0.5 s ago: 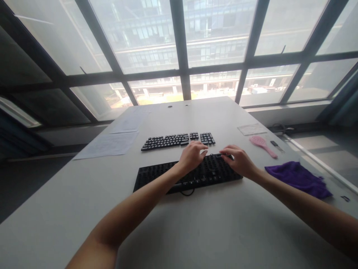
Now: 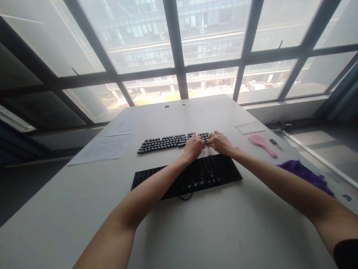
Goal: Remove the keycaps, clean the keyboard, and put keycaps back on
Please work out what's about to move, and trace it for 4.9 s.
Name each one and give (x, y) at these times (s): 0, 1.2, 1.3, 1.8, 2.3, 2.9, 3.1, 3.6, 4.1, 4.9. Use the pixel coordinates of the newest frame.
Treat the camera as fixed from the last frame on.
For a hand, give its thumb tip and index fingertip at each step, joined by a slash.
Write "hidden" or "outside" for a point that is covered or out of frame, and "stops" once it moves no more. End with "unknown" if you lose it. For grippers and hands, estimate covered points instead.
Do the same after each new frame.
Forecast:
small black keycap: (204, 144) (228, 174) (230, 175) (230, 178) (230, 178) hidden hidden hidden hidden hidden
small black keycap: (209, 143) (233, 171) (234, 173) (235, 174) (235, 174) hidden hidden hidden hidden hidden
long black numpad keycap: (212, 142) (212, 142) (212, 142) (212, 142) (212, 142) (212, 142) (212, 142) (218, 139) (240, 168) (240, 171)
left hand: (205, 147)/(206, 148) (227, 179)/(230, 177) (227, 179)/(230, 177) (228, 180)/(231, 180) (229, 179)/(227, 183) (230, 180)/(228, 180) (231, 181)/(231, 180) (227, 182)/(227, 182) (233, 184)/(236, 179) (230, 184)/(235, 178)
right hand: (209, 145)/(209, 146) (236, 175)/(235, 175) (236, 174)/(235, 176) (238, 176)/(237, 177) (236, 177)/(239, 182) (233, 167)/(231, 169) (219, 147)/(219, 146) (220, 141)/(218, 139) (241, 174)/(236, 168) (241, 173)/(236, 168)

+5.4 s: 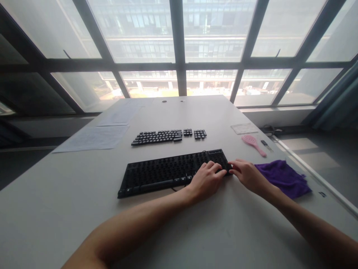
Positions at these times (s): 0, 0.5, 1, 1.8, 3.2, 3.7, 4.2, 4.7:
wide black keycap: hidden hidden hidden (130, 145) (117, 184) (118, 187) (117, 190) (116, 189)
small black keycap: hidden hidden hidden hidden (131, 170) (133, 181) stops
left hand: (222, 178)/(226, 173) (221, 179)/(226, 174) (222, 179)/(227, 174) (126, 142)/(127, 140) (115, 186)/(121, 184) (120, 188)/(125, 187) (117, 196)/(126, 189) (117, 192)/(123, 187)
right hand: (231, 169)/(226, 165) (229, 172)/(229, 172) (234, 170)/(228, 171) (184, 147)/(181, 150) (133, 170)/(133, 172) (135, 179)/(134, 181) stops

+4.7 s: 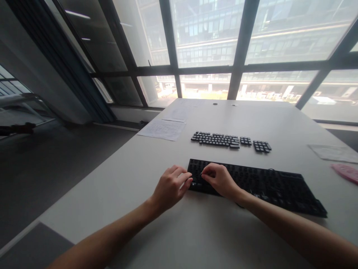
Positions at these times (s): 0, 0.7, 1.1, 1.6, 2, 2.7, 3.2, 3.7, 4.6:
small black keycap: hidden hidden hidden hidden hidden hidden hidden (201, 143) (204, 176)
small black keycap: hidden hidden hidden hidden hidden hidden hidden (204, 143) (211, 175)
left hand: (192, 181)/(193, 177) (190, 178)/(192, 173) (190, 178)/(191, 174) (190, 176)/(192, 174) (189, 172)/(191, 172) (188, 171)/(191, 170) (198, 144)/(199, 142) (200, 142)/(202, 144) (204, 176)/(205, 175)
right hand: (203, 175)/(202, 177) (200, 179)/(199, 181) (200, 180)/(199, 184) (199, 182)/(201, 189) (200, 182)/(201, 189) (200, 182)/(200, 189) (209, 143)/(208, 145) (205, 142)/(205, 145) (214, 176)/(213, 177)

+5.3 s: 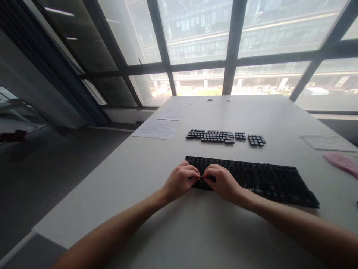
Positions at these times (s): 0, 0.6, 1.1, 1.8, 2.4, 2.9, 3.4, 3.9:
small black keycap: hidden hidden hidden (203, 140) (201, 145) (210, 177) stops
small black keycap: hidden hidden hidden (206, 140) (204, 141) (216, 176) (214, 178) (214, 179)
left hand: (200, 177)/(202, 180) (200, 182)/(201, 184) (196, 162)/(199, 160) (203, 140)/(204, 142) (201, 145)/(201, 145) (210, 179)/(212, 179) (210, 178)/(212, 181) (210, 181)/(213, 182)
right hand: (206, 179)/(204, 181) (205, 181)/(207, 187) (213, 160)/(208, 160) (206, 142)/(206, 143) (206, 141)/(204, 143) (218, 178)/(217, 178) (217, 179)/(215, 181) (215, 179)/(214, 185)

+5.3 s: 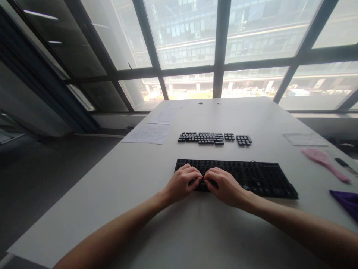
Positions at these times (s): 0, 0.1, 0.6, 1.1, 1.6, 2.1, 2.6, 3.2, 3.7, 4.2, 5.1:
small black keycap: hidden hidden hidden (200, 142) (199, 143) (210, 178) (212, 179) (212, 180) (211, 181) (212, 182) hidden
small black keycap: hidden hidden hidden (203, 142) (203, 145) (217, 176) (215, 179) (214, 180) (215, 181) (215, 182) hidden
left hand: (200, 179)/(203, 180) (198, 171)/(202, 170) (199, 142)/(201, 141) (201, 143)/(200, 146) (198, 144)/(200, 144) (210, 180)/(212, 180) (211, 181)/(212, 183) (211, 182)/(212, 184) (211, 183)/(213, 185) (212, 184)/(213, 187) (207, 141)/(208, 143)
right hand: (207, 182)/(206, 184) (210, 174)/(208, 174) (206, 143)/(205, 145) (203, 143)/(202, 145) (204, 146)/(203, 147) (220, 177)/(219, 179) (217, 181)/(215, 182) (218, 182)/(216, 185) (219, 185)/(217, 188) (218, 183)/(217, 189) (211, 142)/(210, 144)

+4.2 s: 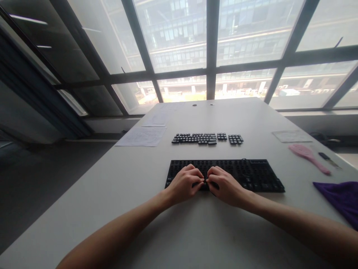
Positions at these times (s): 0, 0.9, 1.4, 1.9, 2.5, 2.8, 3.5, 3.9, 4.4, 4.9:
small black keycap: hidden (199, 142) (199, 145) (211, 175) (213, 178) (214, 179) (214, 180) (214, 181) hidden hidden
small black keycap: hidden (202, 141) (202, 142) (215, 175) (216, 179) (216, 179) (217, 180) (217, 181) hidden hidden
left hand: (203, 183)/(205, 186) (200, 142)/(201, 144) (199, 145)/(200, 146) (212, 176)/(212, 176) (213, 180)/(215, 180) (213, 181)/(214, 182) (214, 182)/(214, 186) (214, 182)/(215, 185) (205, 147)/(207, 145) (206, 143)/(207, 144)
right hand: (209, 182)/(209, 187) (203, 142)/(203, 144) (204, 142)/(203, 146) (218, 176)/(216, 176) (219, 179)/(218, 181) (219, 180)/(218, 183) (218, 182)/(220, 187) (219, 183)/(220, 187) (221, 148)/(218, 147) (215, 143)/(214, 146)

